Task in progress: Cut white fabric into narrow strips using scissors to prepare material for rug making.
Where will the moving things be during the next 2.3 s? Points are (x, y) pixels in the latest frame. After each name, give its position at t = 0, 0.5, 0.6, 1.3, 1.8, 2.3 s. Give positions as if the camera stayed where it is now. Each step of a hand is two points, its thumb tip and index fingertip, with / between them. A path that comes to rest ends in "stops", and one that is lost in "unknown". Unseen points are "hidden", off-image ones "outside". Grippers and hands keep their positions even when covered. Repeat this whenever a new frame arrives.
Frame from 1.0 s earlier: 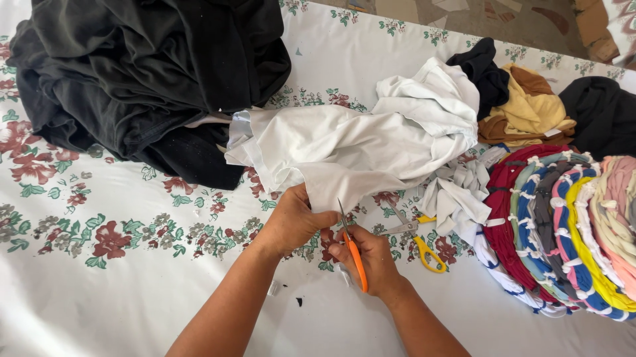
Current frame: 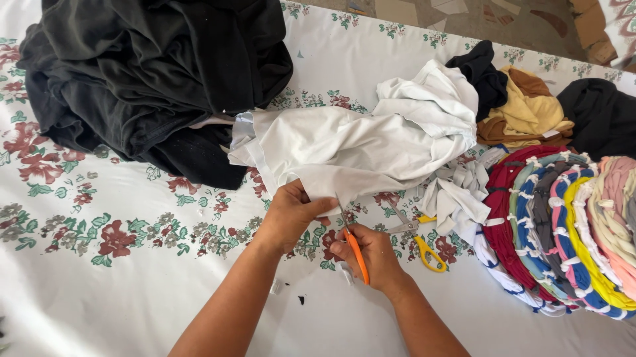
orange-handled scissors: (351, 240) (353, 245) (356, 247) stops
left hand: (334, 202)/(330, 195) (336, 215)/(333, 183) (340, 218)/(336, 181) (336, 227)/(329, 187) (340, 229)/(334, 188) (344, 231)/(334, 191)
right hand: (333, 244)/(339, 247) (335, 251)/(339, 255) (337, 252)/(342, 259) (337, 256)/(341, 256) (340, 259)/(343, 257) (340, 259)/(346, 258)

